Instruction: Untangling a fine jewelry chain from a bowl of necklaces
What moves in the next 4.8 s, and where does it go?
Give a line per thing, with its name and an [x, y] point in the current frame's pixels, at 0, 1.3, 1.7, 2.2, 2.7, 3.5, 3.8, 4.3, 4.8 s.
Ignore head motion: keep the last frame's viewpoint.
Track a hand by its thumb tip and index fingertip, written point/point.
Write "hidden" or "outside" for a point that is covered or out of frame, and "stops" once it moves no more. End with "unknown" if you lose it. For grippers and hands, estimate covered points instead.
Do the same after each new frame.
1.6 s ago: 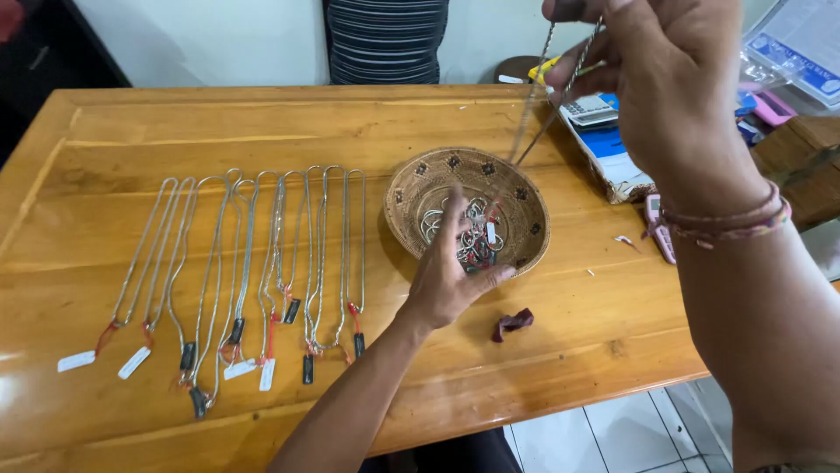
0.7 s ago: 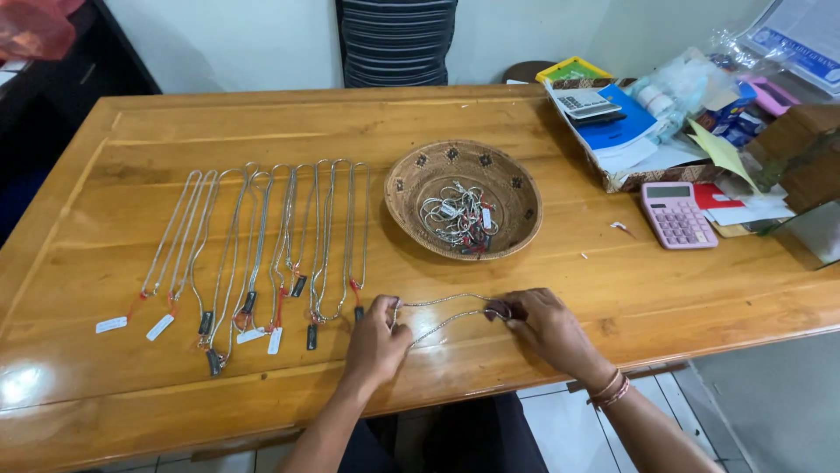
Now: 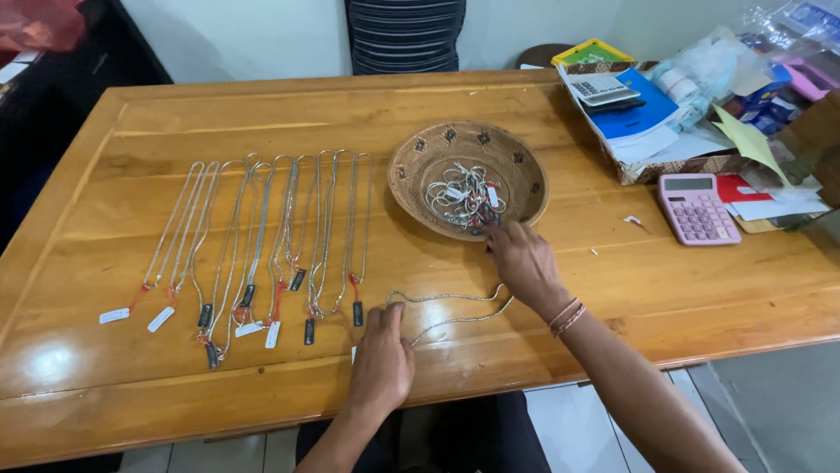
silver chain necklace with white tag: [453, 310] [469, 320] stops
small maroon polishing cloth: [491, 240] [486, 317] [468, 333] [444, 353] [435, 373] [462, 376] [418, 352] [402, 357] [415, 362]
left hand: [402, 341]/[402, 305] [406, 380]/[404, 358] [399, 367]/[398, 350] [411, 382]/[407, 358] [413, 373]/[415, 375] [388, 398]/[392, 391] [400, 364]/[398, 354] [401, 370]/[395, 368] [401, 370]/[395, 377]
right hand: [495, 240]/[489, 233] [490, 322]/[489, 320] [437, 355]/[439, 344] [457, 360]/[452, 353] [458, 371]/[458, 357] [470, 380]/[468, 370] [425, 350]/[416, 343] [409, 356]/[405, 351] [407, 363]/[402, 358]

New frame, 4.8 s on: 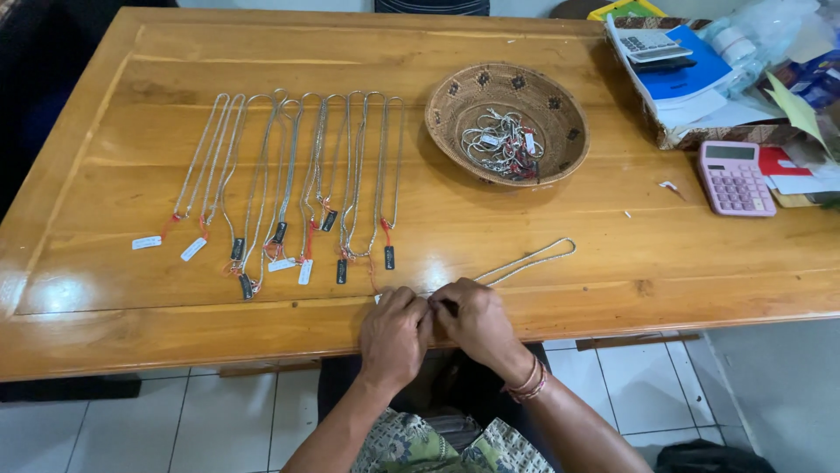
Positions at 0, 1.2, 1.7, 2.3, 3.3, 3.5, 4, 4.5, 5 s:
silver chain necklace with white tag: [501, 272] [494, 279] [521, 266] [503, 279] [504, 280] [498, 283] [508, 277] [480, 281] [507, 282]
small maroon polishing cloth: [444, 306] [516, 271] [477, 287] [533, 262] [564, 250] [510, 263] [575, 254] hidden hidden
left hand: [432, 312]/[425, 318] [430, 318]/[428, 312] [453, 307]/[444, 308] [446, 309]/[438, 311] [442, 311]/[436, 313] [442, 313]/[435, 312] [446, 301]/[440, 302] [415, 272]/[413, 273] [448, 291]/[440, 295]
right hand: [435, 307]/[431, 302] [520, 274]/[510, 270] [484, 290]/[476, 287] [537, 265]/[534, 261] [568, 252]/[559, 247] [511, 266]/[504, 262] [581, 251]/[578, 250] [536, 280]/[543, 292] [561, 235]/[573, 247]

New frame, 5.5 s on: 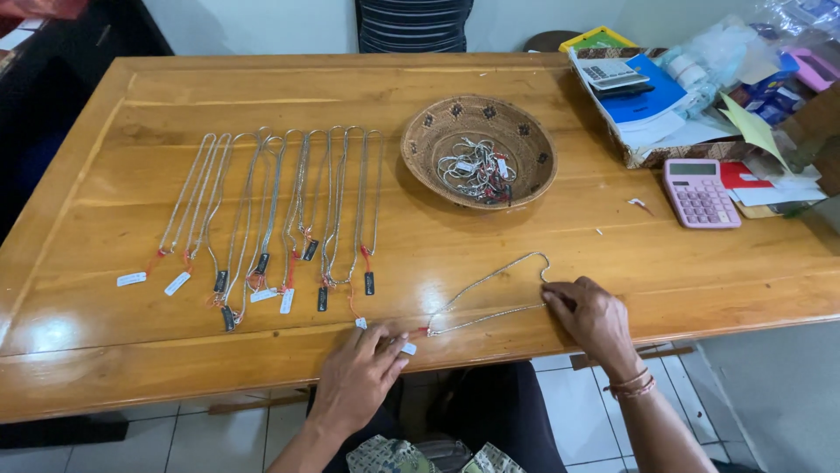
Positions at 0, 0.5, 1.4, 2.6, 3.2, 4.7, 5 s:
silver chain necklace with white tag: [486, 297] [499, 285] [487, 293] [505, 279] [483, 300] [489, 295] [509, 282]
small maroon polishing cloth: hidden [467, 319] [507, 303] [450, 304] [503, 267] [527, 258] [451, 300]
left hand: [406, 359]/[405, 335] [438, 348]/[436, 332] [434, 348]/[434, 329] [451, 369]/[434, 332] [454, 380]/[435, 332] [427, 372]/[424, 333] [427, 370]/[426, 331]
right hand: [547, 296]/[546, 288] [475, 319]/[477, 310] [505, 304]/[503, 299] [451, 303]/[445, 304] [506, 269]/[498, 264] [535, 262]/[521, 257] [458, 303]/[447, 299]

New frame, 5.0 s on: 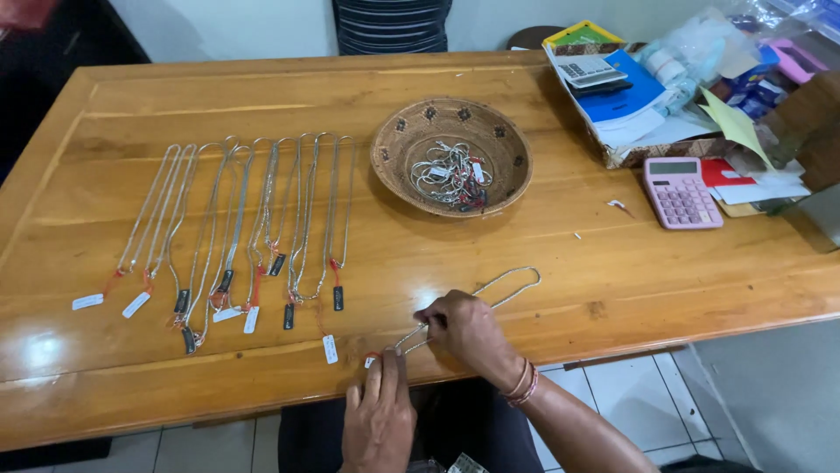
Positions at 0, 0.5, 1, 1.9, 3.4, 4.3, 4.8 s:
silver chain necklace with white tag: [483, 296] [458, 316] [454, 316] [480, 301] [493, 292] [465, 305] [471, 304]
small maroon polishing cloth: [424, 317] [474, 297] [461, 300] [433, 325] [506, 289] [477, 284] [500, 277]
left hand: [399, 391]/[397, 350] [406, 395]/[398, 352] [401, 391]/[396, 350] [405, 388]/[398, 348] [465, 289]/[471, 277] [436, 300]/[438, 296] [430, 301]/[437, 297]
right hand: [430, 319]/[419, 316] [481, 304]/[468, 300] [469, 303]/[456, 298] [437, 326]/[425, 328] [511, 294]/[503, 288] [482, 290]/[477, 284] [501, 283]/[498, 277]

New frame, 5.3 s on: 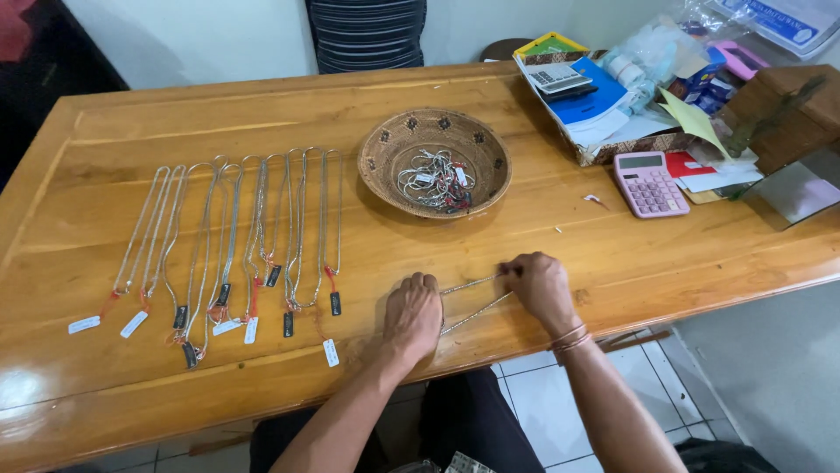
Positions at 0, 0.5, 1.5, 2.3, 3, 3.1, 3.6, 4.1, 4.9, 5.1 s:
silver chain necklace with white tag: [469, 301] [467, 295] [455, 333] [435, 390] [418, 378] [416, 382] [426, 379] [404, 415] [404, 420] [404, 411]
small maroon polishing cloth: [507, 269] [493, 260] [431, 330] [442, 381] [422, 368] [421, 365] [440, 376] [423, 418] [436, 430] [448, 423]
left hand: [430, 297]/[430, 295] [445, 294]/[446, 287] [434, 337]/[445, 342] [434, 376]/[413, 390] [416, 378]/[403, 384] [417, 380]/[401, 391] [411, 385]/[399, 390] [398, 386]/[379, 403] [375, 386]/[368, 402] [370, 410]/[380, 396]
right hand: [509, 281]/[505, 270] [496, 260]/[489, 257] [440, 339]/[429, 329] [446, 382]/[433, 379] [429, 391]/[422, 353] [424, 391]/[421, 356] [445, 380]/[432, 359] [427, 417]/[410, 411] [438, 421]/[430, 426] [451, 409]/[449, 420]

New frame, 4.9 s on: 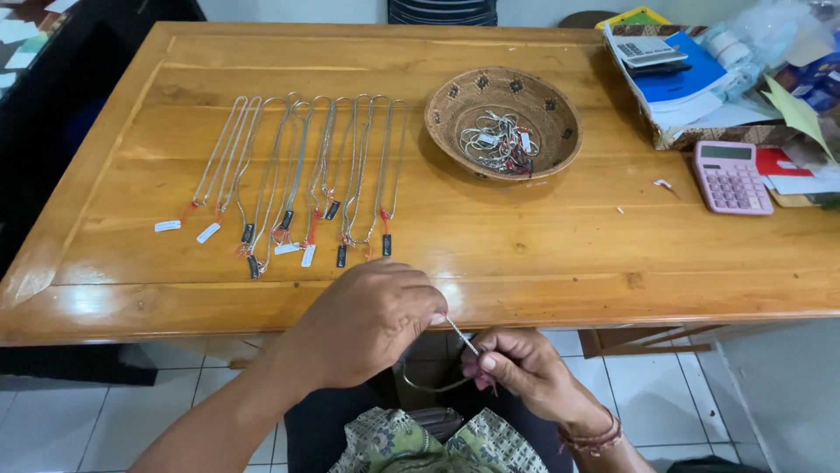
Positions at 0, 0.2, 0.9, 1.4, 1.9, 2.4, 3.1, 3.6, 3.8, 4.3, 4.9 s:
silver chain necklace with white tag: [453, 351] [451, 345] [462, 356] [465, 360] [460, 358] [477, 371] [455, 369] [464, 388] [480, 391] [458, 383] [480, 391]
small maroon polishing cloth: [478, 369] [489, 367] [480, 372] [469, 378] [503, 367] [484, 393] [495, 388] [495, 397] [488, 409] [514, 396] [490, 403]
left hand: [436, 310]/[425, 324] [424, 334]/[433, 325] [454, 349]/[437, 354] [461, 349]/[438, 357] [451, 388]/[444, 361] [475, 366]/[454, 388] [436, 360]/[421, 378] [470, 374]/[437, 390] [483, 379]/[450, 403] [418, 350]/[414, 374] [480, 375]/[446, 394]
right hand: [482, 360]/[471, 366] [494, 354]/[489, 365] [484, 364]/[460, 369] [471, 366]/[460, 384] [509, 355]/[500, 372] [490, 372]/[493, 396] [504, 373]/[484, 390] [497, 384]/[479, 400] [485, 391]/[487, 417] [519, 377]/[503, 402] [494, 382]/[494, 407]

